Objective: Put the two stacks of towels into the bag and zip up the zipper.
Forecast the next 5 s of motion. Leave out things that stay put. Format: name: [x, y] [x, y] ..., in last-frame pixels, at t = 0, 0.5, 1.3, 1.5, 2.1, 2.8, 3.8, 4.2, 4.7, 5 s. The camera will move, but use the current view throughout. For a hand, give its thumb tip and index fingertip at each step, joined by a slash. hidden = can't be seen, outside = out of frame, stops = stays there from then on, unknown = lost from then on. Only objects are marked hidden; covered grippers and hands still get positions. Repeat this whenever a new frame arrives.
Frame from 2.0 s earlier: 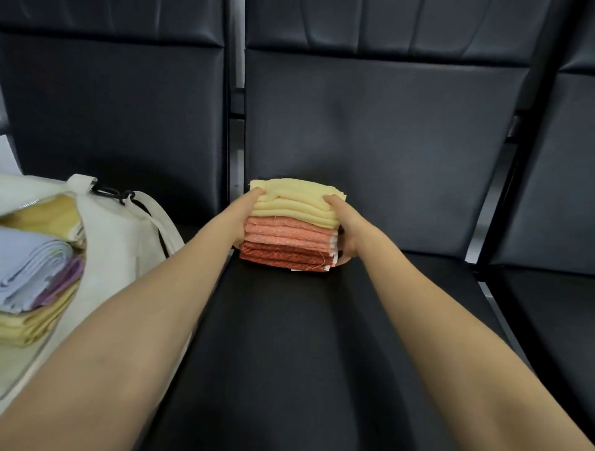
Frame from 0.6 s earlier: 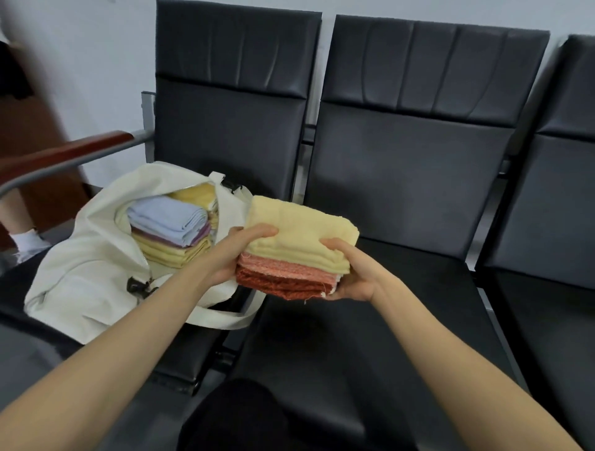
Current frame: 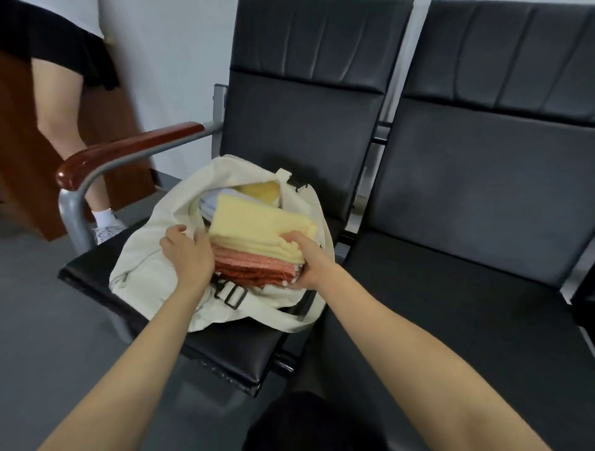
stack of yellow, pink and red towels: [258, 240] [266, 226] [217, 219] [214, 225] [221, 220] [233, 224] [204, 208] [204, 208] [200, 211] [188, 234]
white zippered bag: [214, 246] [212, 247] [220, 243] [220, 244] [220, 246] [218, 243] [219, 238] [216, 238] [220, 235] [227, 238]
left hand: [199, 230]/[188, 230] [203, 248]/[204, 256] [170, 225]/[167, 235] [173, 226]/[168, 229] [232, 224]/[220, 211] [234, 213]/[226, 206] [234, 231]/[210, 222] [186, 196]/[158, 183] [165, 160]/[165, 166] [199, 203]/[194, 210]
right hand: [276, 242]/[279, 248] [286, 235]/[280, 243] [222, 228]/[225, 240] [220, 238]/[220, 249] [237, 238]/[233, 248] [297, 215]/[300, 214] [251, 212]/[249, 195] [216, 217]/[217, 199] [206, 230]/[208, 213] [208, 231]/[210, 212]

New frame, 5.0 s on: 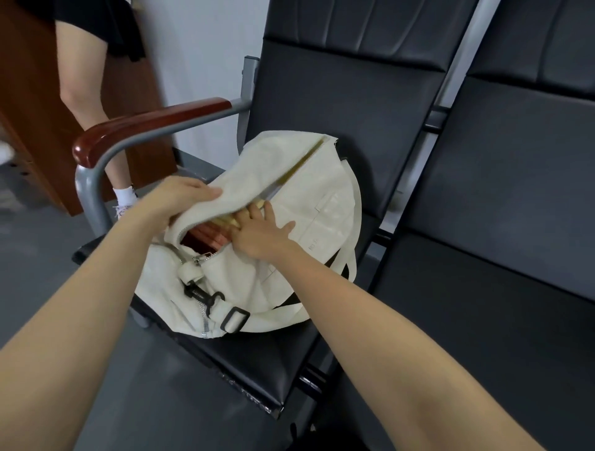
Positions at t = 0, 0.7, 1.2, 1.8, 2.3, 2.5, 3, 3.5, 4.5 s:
stack of yellow, pink and red towels: [212, 231] [191, 269] [191, 269] [191, 269] [191, 269] [191, 269] [191, 269] [191, 269] hidden
white zippered bag: [253, 232] [250, 237] [245, 239] [243, 237] [242, 239] [244, 240] [243, 242] [241, 242] [243, 236]
left hand: [224, 191]/[218, 199] [213, 204]/[223, 196] [214, 281]/[197, 274] [167, 294]/[146, 297] [168, 302]/[156, 295] [166, 304]/[154, 300] [176, 308]/[166, 301] [180, 298]/[168, 295] [259, 209]/[253, 200]
right hand: [232, 223]/[236, 201] [265, 235]/[263, 216] [250, 243]/[245, 221] [222, 244]/[226, 233] [213, 260]/[210, 259] [179, 288]/[194, 279] [172, 287]/[185, 300] [191, 277]/[195, 277] [279, 191]/[276, 198]

